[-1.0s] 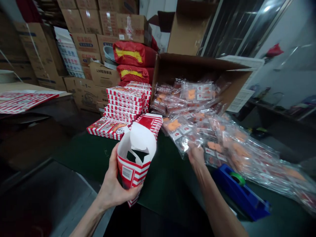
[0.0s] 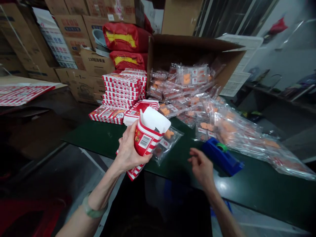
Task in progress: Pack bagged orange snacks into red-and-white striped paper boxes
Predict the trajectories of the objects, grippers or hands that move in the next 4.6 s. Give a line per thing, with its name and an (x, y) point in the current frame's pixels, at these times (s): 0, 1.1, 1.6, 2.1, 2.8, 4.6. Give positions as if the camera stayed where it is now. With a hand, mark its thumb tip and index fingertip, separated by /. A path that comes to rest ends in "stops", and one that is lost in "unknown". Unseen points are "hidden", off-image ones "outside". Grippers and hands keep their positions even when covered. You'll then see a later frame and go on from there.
red-and-white striped paper box: (147, 140) (138, 150) (158, 150) (166, 151) (169, 151) (174, 143)
clear bag of orange snacks: (166, 143) hidden hidden hidden (238, 133) (181, 122)
left hand: (149, 152)/(138, 121) (137, 168)/(129, 138) (158, 165)/(162, 135) (166, 168)/(169, 135) (168, 169)/(177, 138) (182, 158)/(169, 128)

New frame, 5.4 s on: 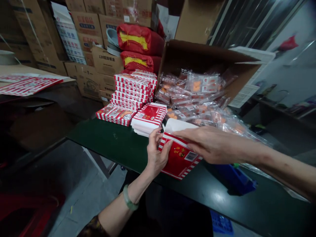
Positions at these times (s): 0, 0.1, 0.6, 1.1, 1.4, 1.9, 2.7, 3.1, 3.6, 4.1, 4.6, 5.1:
red-and-white striped paper box: (180, 153) (178, 153) (177, 158) (184, 157) (187, 156) (190, 156) (188, 158) (188, 157) (190, 160) (192, 164) (192, 162) (190, 161)
left hand: (170, 142)/(161, 130) (169, 143)/(161, 132) (164, 137)/(161, 137) (170, 141)/(175, 139) (175, 133)/(173, 137) (175, 135)/(174, 139) (176, 136)/(173, 131) (179, 143)/(174, 137) (183, 146)/(181, 142) (180, 148)/(182, 147) (182, 150)/(180, 145) (189, 152)/(190, 149)
right hand: (186, 145)/(175, 141) (185, 149)/(182, 147) (180, 151)/(168, 140) (172, 165)/(174, 155) (205, 152)/(207, 144) (218, 141)/(202, 137) (216, 151)/(210, 146) (204, 147)/(208, 146) (210, 156)/(209, 151) (215, 163)/(212, 157) (212, 161)/(221, 150) (203, 158)/(206, 151)

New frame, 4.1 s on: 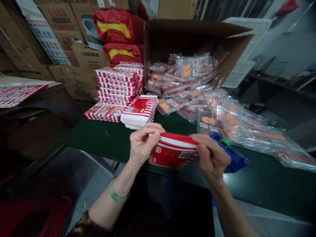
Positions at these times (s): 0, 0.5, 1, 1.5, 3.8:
red-and-white striped paper box: (173, 150) (172, 148) (172, 148) (177, 151) (195, 206)
left hand: (159, 135)/(162, 134) (163, 138)/(159, 132) (171, 138)/(171, 136) (174, 147)/(179, 144) (174, 225)/outside
right hand: (197, 146)/(192, 140) (196, 144)/(202, 132) (187, 142)/(188, 135) (245, 157)/(248, 158) unknown

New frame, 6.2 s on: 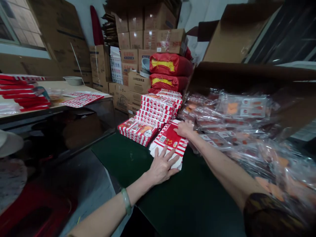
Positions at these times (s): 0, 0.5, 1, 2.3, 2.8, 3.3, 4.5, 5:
red-and-white striped paper box: (170, 140) (172, 140) (206, 182) (248, 221) (248, 211) (246, 210) (229, 228) outside
left hand: (177, 171)/(179, 157) (177, 174)/(180, 160) (208, 185)/(202, 165) (238, 201)/(223, 184) (229, 215)/(206, 176) (214, 168)/(207, 174) (188, 197)/(187, 173) (195, 190)/(202, 199)
right hand: (173, 129)/(177, 126) (177, 123)/(179, 121) (219, 154)/(229, 152) (258, 210)/(261, 200) (263, 209)/(283, 209) (273, 201)/(272, 203) (236, 222)/(283, 223) outside

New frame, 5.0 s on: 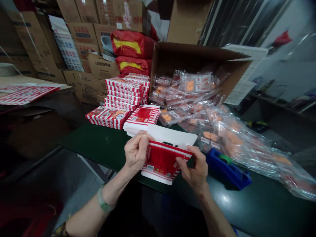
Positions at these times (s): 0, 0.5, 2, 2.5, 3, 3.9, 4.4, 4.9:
red-and-white striped paper box: (164, 157) (165, 156) (164, 159) (165, 161) (163, 161) (167, 160) (176, 162) (175, 162)
left hand: (146, 137)/(152, 142) (151, 136)/(152, 132) (152, 135)/(155, 132) (158, 133)/(156, 131) (153, 135)/(156, 137) (156, 137)/(154, 141) (168, 150)/(175, 147) (166, 149)/(173, 144)
right hand: (180, 158)/(187, 147) (189, 145)/(188, 144) (166, 147)/(168, 153) (169, 142)/(171, 151) (177, 150)/(169, 147) (192, 161)/(188, 155) (242, 157)/(236, 156) (243, 177)/(245, 178)

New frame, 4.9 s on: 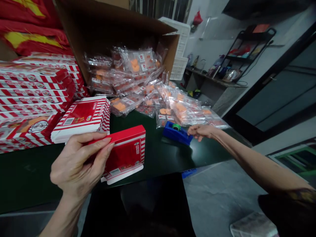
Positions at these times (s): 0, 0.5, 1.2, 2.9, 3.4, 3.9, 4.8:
red-and-white striped paper box: (122, 154) (123, 153) (126, 152) (101, 162) (102, 164) (74, 172) (101, 142)
clear bag of orange snacks: (165, 116) (165, 116) (165, 116) (165, 116) (150, 125) (131, 135) (137, 147)
left hand: (111, 145)/(109, 139) (111, 144)/(108, 137) (118, 145)/(117, 144) (85, 154)/(83, 148) (79, 149)/(81, 154) (35, 166)/(48, 169) (56, 156)/(54, 156)
right hand: (187, 135)/(189, 135) (191, 136)/(193, 136) (169, 144)/(169, 151) (125, 132)/(123, 130) unknown

